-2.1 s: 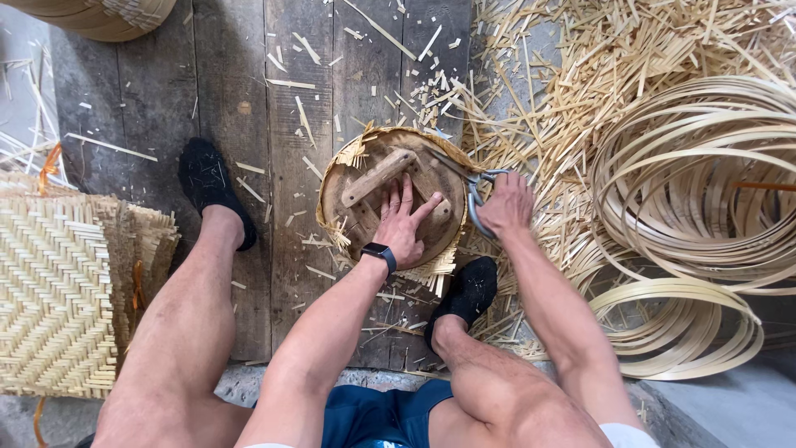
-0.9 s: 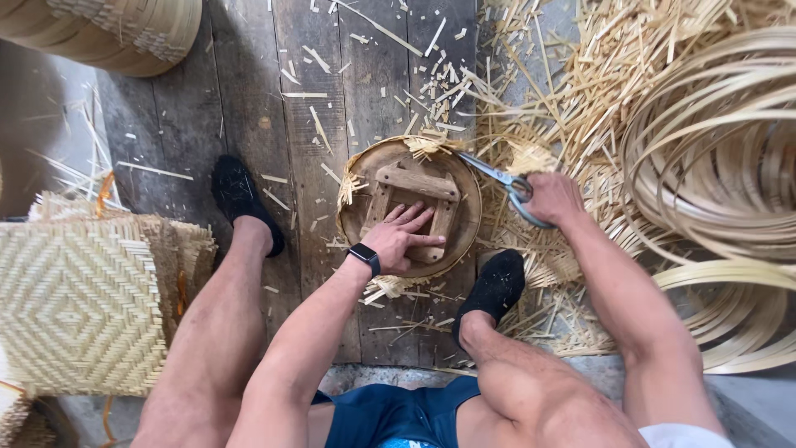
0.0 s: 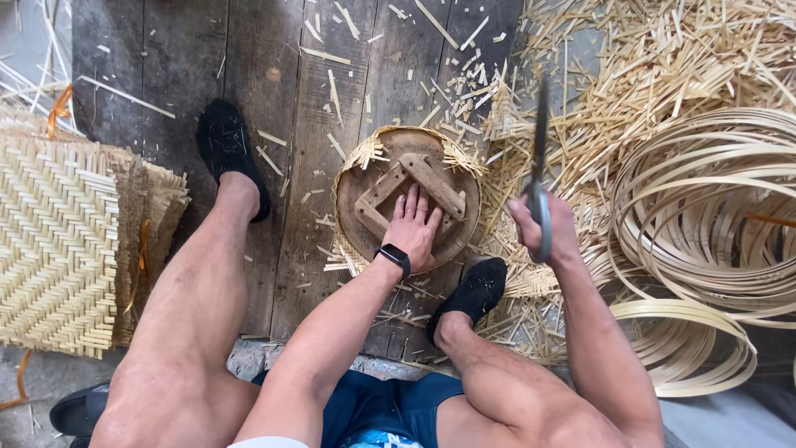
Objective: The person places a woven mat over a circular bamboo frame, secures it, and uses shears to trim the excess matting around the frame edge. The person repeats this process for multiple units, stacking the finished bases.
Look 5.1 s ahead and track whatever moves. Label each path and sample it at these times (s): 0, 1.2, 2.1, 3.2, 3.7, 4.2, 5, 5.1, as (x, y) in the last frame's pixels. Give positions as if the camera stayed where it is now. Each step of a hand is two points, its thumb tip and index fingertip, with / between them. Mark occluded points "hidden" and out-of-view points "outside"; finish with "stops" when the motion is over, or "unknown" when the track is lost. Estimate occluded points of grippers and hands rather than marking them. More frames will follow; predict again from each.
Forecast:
large metal shears: (539, 187) (494, 199) (479, 163) (473, 172) (469, 167) (473, 171) (465, 165) (468, 164)
left hand: (429, 253)/(438, 203) (432, 253)/(437, 201) (420, 257)/(432, 205) (430, 226)/(419, 171) (415, 238)/(428, 182) (396, 246)/(432, 200) (443, 226)/(407, 178) (440, 230)/(409, 176)
right hand: (510, 203)/(518, 214) (511, 217)/(518, 217) (496, 185)/(507, 182) (490, 196)/(499, 186) (483, 182)/(494, 185) (481, 180)/(500, 186) (488, 190)/(497, 195) (491, 189)/(497, 194)

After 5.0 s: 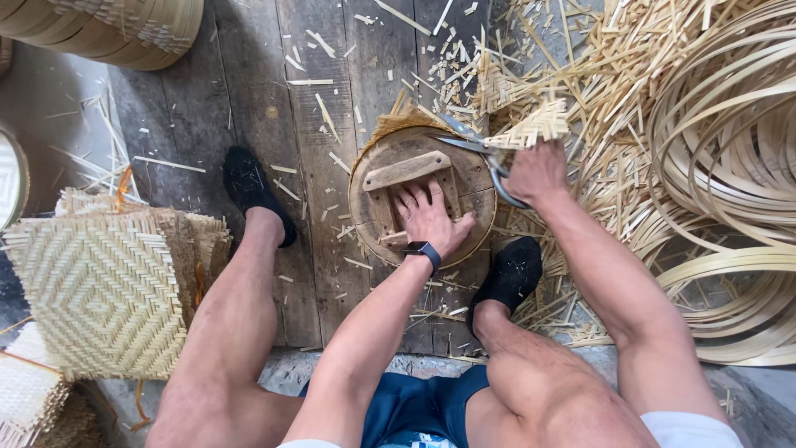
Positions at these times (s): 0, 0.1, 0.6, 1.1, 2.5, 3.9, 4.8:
large metal shears: (488, 149) (490, 148) (492, 145) (491, 148) (588, 103) (577, 119) (577, 119)
round wooden mold with handle: (422, 197) (423, 196) (425, 199) (423, 201) (424, 198) (423, 201) (432, 168)
round woven bamboo tray: (422, 195) (423, 195) (425, 198) (423, 201) (425, 197) (423, 200) (432, 169)
left hand: (473, 216)/(428, 176) (472, 220)/(430, 174) (462, 238)/(438, 180) (442, 249)/(445, 188) (430, 215)/(437, 205) (367, 162)/(360, 164) (387, 220)/(392, 224)
right hand: (524, 169)/(537, 172) (527, 167)/(535, 171) (521, 150)/(533, 151) (516, 152)/(533, 155) (572, 148)/(591, 139) (487, 217)/(489, 217) (497, 198)/(502, 195)

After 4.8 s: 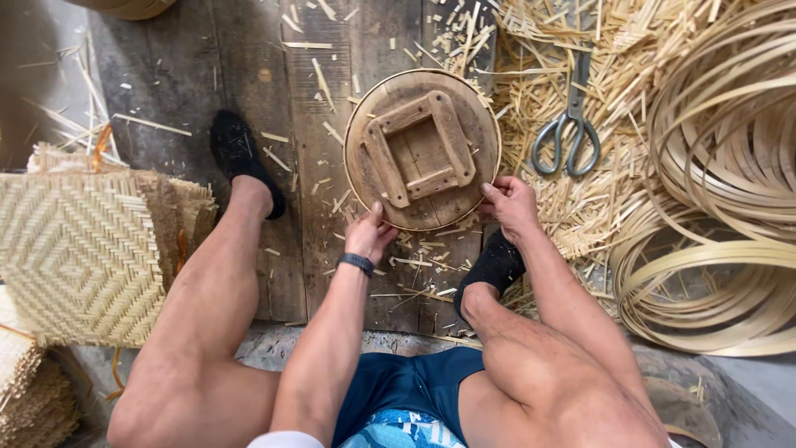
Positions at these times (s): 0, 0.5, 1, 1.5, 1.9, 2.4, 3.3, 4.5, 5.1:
round wooden mold with handle: (422, 149) (424, 148) (426, 133) (499, 200) (497, 203) (482, 191) (399, 156) stops
round woven bamboo tray: (422, 149) (423, 148) (395, 134) (363, 124) (375, 123) hidden hidden hidden hidden
square woven bamboo mat: (75, 261) (75, 261) (75, 261) (75, 261) (75, 261) (75, 261) (49, 293) (422, 158) (413, 158)
left hand: (373, 199)/(377, 204) (381, 206)/(383, 210) (374, 207)/(356, 186) (308, 150)/(324, 149) (349, 186)/(360, 193) (317, 115)/(303, 79) (173, 276)/(120, 273) (365, 189)/(337, 168) (355, 171)/(337, 171)
right hand: (486, 183)/(490, 180) (486, 180)/(495, 179) (421, 152)/(428, 128) (556, 197)/(524, 160) (562, 204)/(530, 169) (532, 169)/(503, 142) (462, 212)/(454, 220) (491, 175)/(500, 177) (425, 208)/(431, 166)

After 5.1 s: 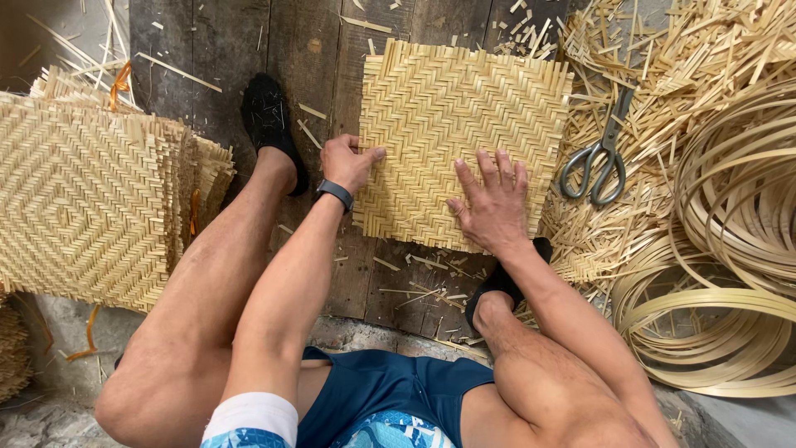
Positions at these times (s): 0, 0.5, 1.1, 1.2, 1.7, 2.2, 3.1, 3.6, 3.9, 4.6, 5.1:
square woven bamboo mat: (460, 147) (492, 157) (447, 143) (447, 148) (467, 145) stops
bamboo hoop: hidden hidden hidden hidden (724, 341) (787, 371) (634, 308) (583, 293) (600, 189) (513, 145) (508, 178)
left hand: (381, 149)/(361, 145) (452, 212)/(452, 215) (392, 162)/(361, 119) (422, 198)/(411, 137) (433, 226)/(446, 152) (428, 221)/(435, 148) (585, 177)/(580, 206) (560, 145)/(534, 189) (490, 106)/(494, 154) (365, 94)/(373, 133) (373, 116)/(377, 152)
right hand: (454, 201)/(471, 157) (451, 203)/(461, 163) (446, 204)/(453, 162) (446, 201)/(452, 160) (684, 287)/(710, 303) (727, 316)/(739, 326) (686, 234)/(748, 208) (576, 174)/(656, 211) (641, 161)/(682, 183) (711, 145)/(646, 153) (667, 143)/(636, 175)

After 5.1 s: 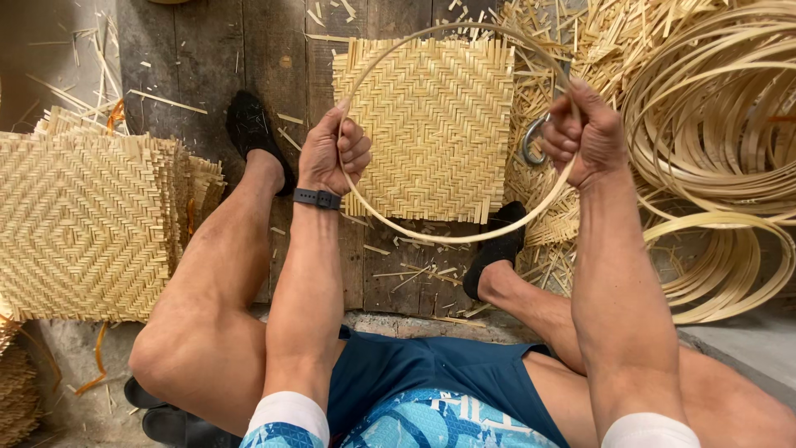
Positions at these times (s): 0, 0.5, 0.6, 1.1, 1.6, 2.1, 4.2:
square woven bamboo mat: (423, 129) (423, 129) (423, 129) (423, 129) (423, 129) (423, 129) (420, 92)
bamboo hoop: (458, 132) (439, 124) (453, 149) (427, 107) (423, 120) (422, 124) (428, 112)
left hand: (337, 100)/(343, 129) (335, 107)/(353, 124) (346, 113)/(359, 133) (325, 101)/(334, 97) (340, 129)/(342, 106) (346, 131)/(338, 122) unknown
right hand: (576, 77)/(560, 109) (548, 95)/(529, 107) (547, 89)/(535, 117) (511, 113)/(517, 98) (496, 129)/(498, 121) (495, 131)/(499, 126) (383, 196)/(391, 151)

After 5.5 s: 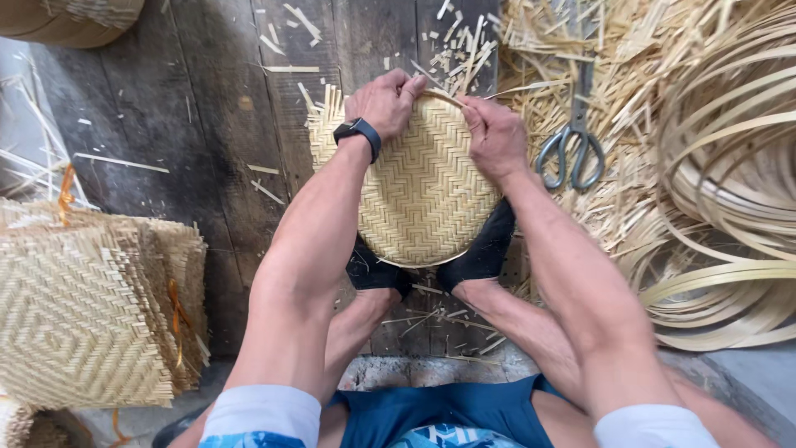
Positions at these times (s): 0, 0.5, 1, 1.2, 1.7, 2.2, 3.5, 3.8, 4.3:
square woven bamboo mat: (420, 174) (417, 182) (422, 179) (425, 185) (425, 188) (425, 178) (429, 187) (424, 200) (422, 186)
bamboo hoop: (423, 177) (419, 186) (426, 181) (429, 185) (433, 190) (432, 176) (430, 189) (424, 201) (422, 187)
left hand: (422, 79)/(410, 92) (414, 87)/(401, 99) (343, 143)/(334, 146) (342, 142)/(346, 153) (340, 153)/(343, 161) (330, 147)/(352, 170) (399, 93)/(385, 124) (354, 123)/(356, 129) (302, 188)/(306, 192)
right hand: (464, 106)/(460, 96) (473, 74)/(461, 77) (370, 108)/(402, 112) (370, 105)/(401, 105) (353, 140)/(384, 134) (345, 120)/(384, 123) (433, 89)/(450, 123) (469, 117)/(478, 107) (615, 271)/(628, 247)

